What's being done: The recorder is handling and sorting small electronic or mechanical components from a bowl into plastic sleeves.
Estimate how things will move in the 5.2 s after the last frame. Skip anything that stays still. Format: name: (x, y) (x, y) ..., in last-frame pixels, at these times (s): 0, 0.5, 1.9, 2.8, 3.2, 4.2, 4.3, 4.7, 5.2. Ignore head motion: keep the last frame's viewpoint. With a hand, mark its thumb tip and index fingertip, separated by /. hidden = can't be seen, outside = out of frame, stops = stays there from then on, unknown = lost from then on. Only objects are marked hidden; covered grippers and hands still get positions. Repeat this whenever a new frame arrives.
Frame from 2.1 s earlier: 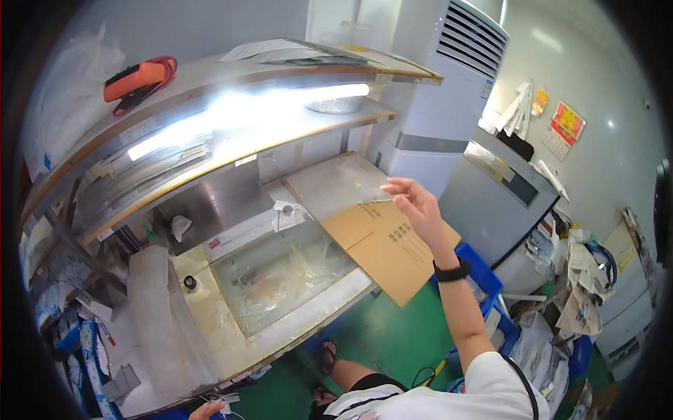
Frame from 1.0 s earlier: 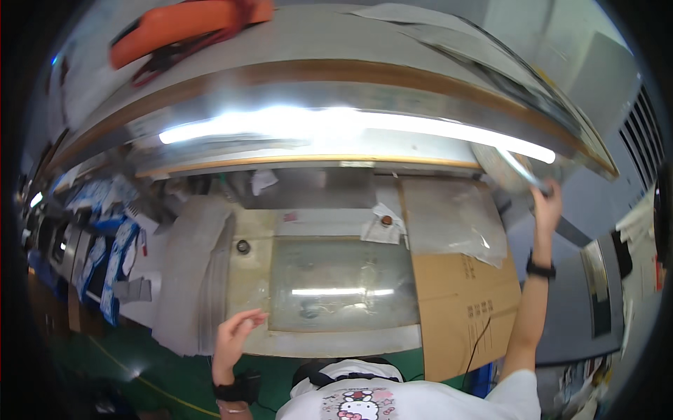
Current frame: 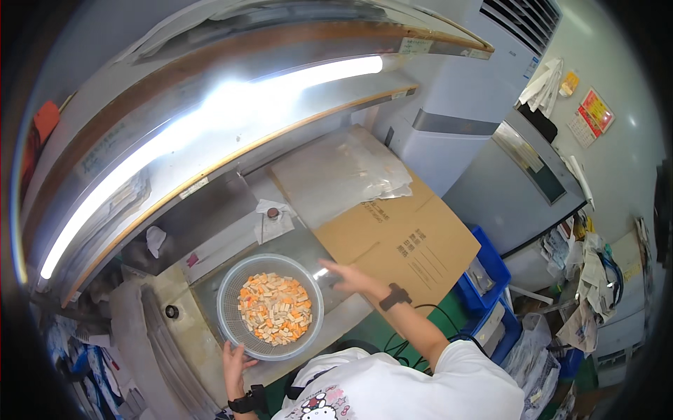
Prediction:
stack of long clear plastic sleeves: (342, 176) (342, 176) (340, 178) (344, 183) (353, 181) (379, 253) stops
left hand: (239, 345)/(231, 339) (249, 342)/(236, 341) (239, 372)/(237, 367) (233, 389)/(232, 383) (254, 371)/(251, 357) (352, 307)/(354, 301) (351, 306)/(354, 300) (347, 306)/(343, 302) (353, 304)/(347, 297)
right hand: (330, 289)/(317, 266) (311, 222)/(307, 196) (291, 207)/(300, 183) (303, 194)/(305, 181) (336, 223)/(324, 203) (361, 315)/(348, 294) (362, 319)/(349, 296) (411, 274)/(411, 268) (396, 295)/(402, 293)

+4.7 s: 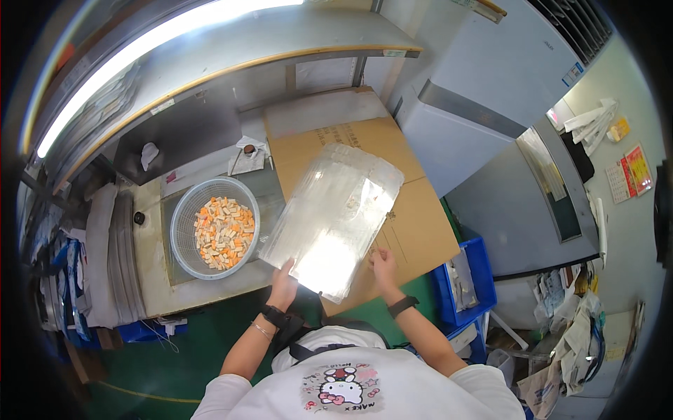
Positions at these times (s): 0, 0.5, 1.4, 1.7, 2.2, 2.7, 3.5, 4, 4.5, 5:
stack of long clear plastic sleeves: (333, 218) (335, 220) (337, 217) (333, 227) (330, 224) (319, 221) (312, 238) (262, 231) (160, 198) (157, 208)
left hand: (291, 261)/(292, 257) (296, 261)/(296, 253) (301, 265)/(297, 253) (294, 279)/(291, 262) (291, 272)/(289, 260) (299, 275)/(291, 260) (270, 299)/(264, 276) (194, 292)/(200, 275) (129, 259)/(141, 234) (118, 259)/(126, 231)
right hand: (373, 254)/(377, 248) (348, 270)/(358, 271) (343, 266)/(335, 277) (335, 250)/(322, 252) (318, 251)/(312, 251) (332, 221)/(317, 224) (376, 198)/(367, 193) (352, 184)/(342, 177) (198, 189)/(189, 174) (201, 196)/(193, 182)

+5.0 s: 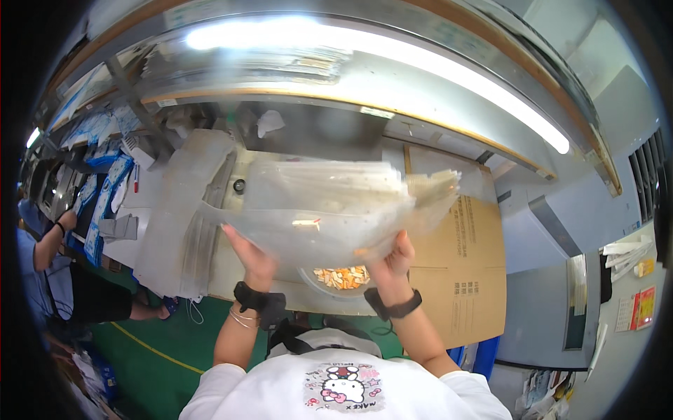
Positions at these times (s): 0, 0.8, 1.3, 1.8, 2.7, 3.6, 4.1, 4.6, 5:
stack of long clear plastic sleeves: (328, 212) (288, 194) (289, 196) (270, 202) (255, 210) (255, 230) (251, 235) (247, 242) (249, 245)
left hand: (224, 231)/(251, 206) (222, 203)/(230, 183) (206, 202)/(224, 178) (211, 214)/(216, 207) (210, 188)/(207, 189) (174, 196)/(185, 180) (153, 200)/(168, 212) (135, 205)/(170, 212) (138, 209)/(178, 201)
right hand: (405, 234)/(387, 210) (389, 226)/(371, 213) (373, 237)/(363, 222) (385, 239)/(373, 222) (372, 248)/(355, 238) (362, 258)/(345, 249) (367, 266)/(343, 250) (363, 266)/(343, 246) (352, 268)/(336, 248)

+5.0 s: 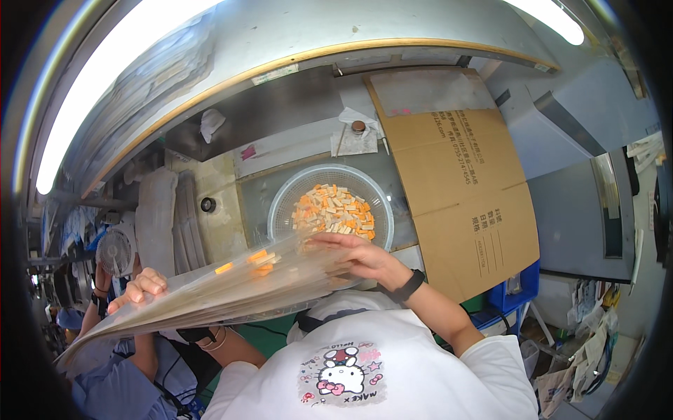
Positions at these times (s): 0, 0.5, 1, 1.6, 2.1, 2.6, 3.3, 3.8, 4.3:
stack of long clear plastic sleeves: (210, 294) (209, 294) (211, 295) (209, 290) (191, 295) (159, 287) (198, 212) (204, 193) (186, 190)
left hand: (116, 313)/(132, 297) (133, 319)/(116, 307) (132, 317)/(121, 302) (138, 319)/(126, 305) (129, 314)/(136, 299) (165, 294)/(148, 271) (205, 251)/(188, 239) (205, 242)/(202, 231) (188, 252)/(184, 240)
right hand: (336, 258)/(314, 238) (338, 247)/(318, 243) (339, 250)/(321, 233) (322, 239)/(334, 228) (316, 255)/(329, 219) (328, 265)/(314, 261) (321, 227)/(316, 229) (317, 218)/(313, 221) (348, 198)/(336, 194)

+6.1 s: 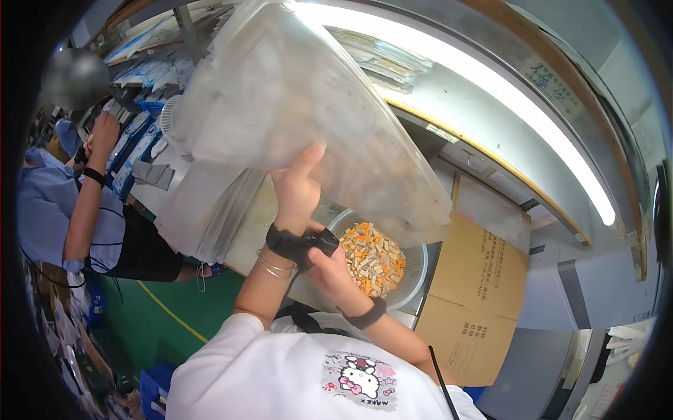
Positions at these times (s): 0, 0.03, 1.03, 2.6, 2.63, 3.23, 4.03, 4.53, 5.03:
stack of long clear plastic sleeves: (310, 126) (310, 125) (300, 110) (263, 163) (262, 161) (285, 135) (285, 142) (267, 175) (265, 168)
left hand: (315, 145)/(305, 133) (317, 143)/(308, 134) (318, 133)/(310, 123) (221, 162)/(229, 145) (222, 164)/(229, 144) (286, 166)/(286, 140) (274, 168)/(282, 145) (226, 162)/(231, 147) (229, 157)/(238, 138)
right hand: (308, 254)/(305, 222) (308, 250)/(303, 221) (305, 282)/(297, 251) (385, 240)/(383, 231) (385, 240)/(383, 231) (378, 233)/(369, 230) (368, 244)/(367, 240) (382, 262)/(377, 254) (378, 242)/(367, 233)

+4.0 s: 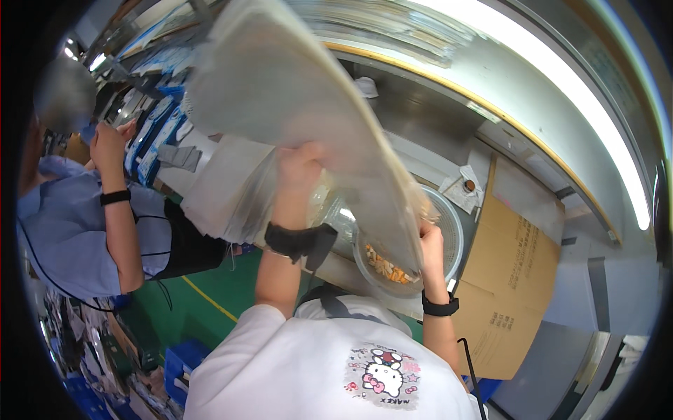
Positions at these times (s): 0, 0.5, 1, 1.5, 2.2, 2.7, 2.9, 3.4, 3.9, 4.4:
stack of long clear plastic sleeves: (316, 121) (297, 157) (296, 149) (299, 151) (293, 164) (283, 161) (289, 161) (286, 167) (291, 166) (276, 159)
left hand: (305, 149)/(313, 124) (253, 144)/(257, 129) (256, 138)/(265, 119) (248, 135)/(257, 123) (230, 141)/(238, 135) (233, 149)/(247, 136) (236, 147)/(254, 135) (236, 147)/(232, 115) (238, 152)/(253, 139) (237, 141)/(248, 125)
right hand: (404, 227)/(402, 223) (419, 248)/(415, 241) (415, 227)/(404, 217) (381, 215)/(379, 201) (380, 235)/(384, 214) (404, 233)/(408, 226) (407, 232)/(407, 226) (409, 233)/(406, 222) (417, 249)/(411, 242) (440, 233)/(437, 217)

